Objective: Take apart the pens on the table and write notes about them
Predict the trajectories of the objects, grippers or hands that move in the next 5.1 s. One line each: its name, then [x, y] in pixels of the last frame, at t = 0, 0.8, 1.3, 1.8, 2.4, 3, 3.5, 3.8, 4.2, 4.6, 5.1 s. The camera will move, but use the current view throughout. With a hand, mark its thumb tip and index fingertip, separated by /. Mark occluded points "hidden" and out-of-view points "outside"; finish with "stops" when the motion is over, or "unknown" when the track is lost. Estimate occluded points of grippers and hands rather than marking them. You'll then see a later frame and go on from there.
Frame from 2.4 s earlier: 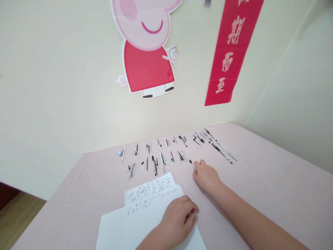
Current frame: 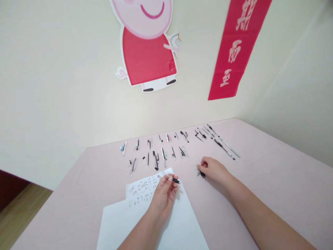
clear pen barrel with black grip: [170, 178] [165, 176] [165, 177] [165, 177] [164, 176] [148, 172] [149, 171] [149, 171] [163, 177] [166, 178] [163, 176]
pen cap with black clip: [201, 173] [198, 162] stops
thin pen ink refill: hidden [201, 175] hidden hidden [196, 163] [181, 178] [181, 178] [181, 176] [180, 178] hidden hidden
left hand: [173, 176]/[173, 177] [172, 177]/[170, 176] [172, 177]/[171, 176] [172, 177]/[170, 175] [170, 176]/[169, 174] [154, 169]/[154, 170] [154, 168]/[155, 170] [157, 169]/[158, 172] [170, 176]/[171, 176] [173, 177]/[173, 176] [169, 174]/[168, 175]
right hand: [198, 166]/[202, 168] [199, 161]/[201, 162] [203, 168]/[201, 171] [203, 174]/[203, 175] [204, 171]/[205, 175] [193, 180]/[190, 183] [193, 181]/[191, 184] [194, 178]/[192, 181] [186, 178]/[185, 181] [183, 182]/[180, 173] [193, 163]/[191, 164]

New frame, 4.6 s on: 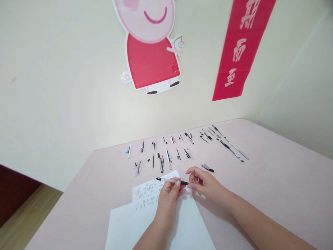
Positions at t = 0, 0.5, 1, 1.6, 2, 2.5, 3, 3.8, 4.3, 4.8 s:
small silver pen tip cone: [205, 177] [205, 177] [205, 177] [197, 173] [194, 176] [191, 175] [189, 176] stops
left hand: [180, 181]/[180, 180] [176, 178]/[174, 178] [175, 178]/[175, 176] [175, 178]/[174, 176] [175, 178]/[173, 176] [174, 178]/[173, 176] [176, 179]/[174, 176] [179, 180]/[177, 177] stops
right hand: [190, 185]/[186, 176] [200, 166]/[197, 166] [211, 176]/[202, 176] [200, 173]/[195, 174] [194, 175]/[194, 178] [191, 178]/[191, 176] [190, 178]/[190, 177] [188, 179]/[188, 180] [188, 179]/[188, 181] [188, 171]/[188, 182]

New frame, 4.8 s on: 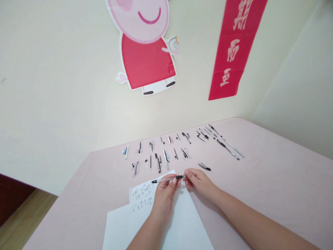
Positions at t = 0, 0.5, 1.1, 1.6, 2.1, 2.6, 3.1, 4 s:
clear pen barrel with black grip: [168, 179] [168, 180] [167, 180] [168, 180] [169, 180] [174, 188] [198, 165] [189, 173]
left hand: [176, 179]/[174, 176] [176, 180]/[175, 177] [176, 180]/[175, 177] [176, 180]/[175, 177] [178, 181]/[176, 178] [181, 186]/[183, 182] [197, 211]/[202, 213] [196, 216]/[202, 211]
right hand: [184, 170]/[185, 181] [184, 173]/[187, 184] [184, 175]/[185, 181] [183, 176]/[185, 181] [184, 176]/[187, 185] [185, 184]/[180, 182] [186, 173]/[186, 174] [179, 184]/[179, 184]

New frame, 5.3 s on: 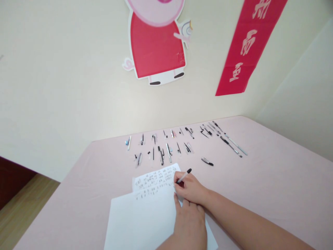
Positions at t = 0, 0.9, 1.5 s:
clear pen barrel with black grip: [183, 176] [189, 170] [185, 174]
left hand: [200, 212]/[200, 202] [199, 215]/[197, 211] [201, 216]/[197, 204]
right hand: [178, 186]/[176, 187] [180, 180]/[179, 180] [179, 184]/[177, 185]

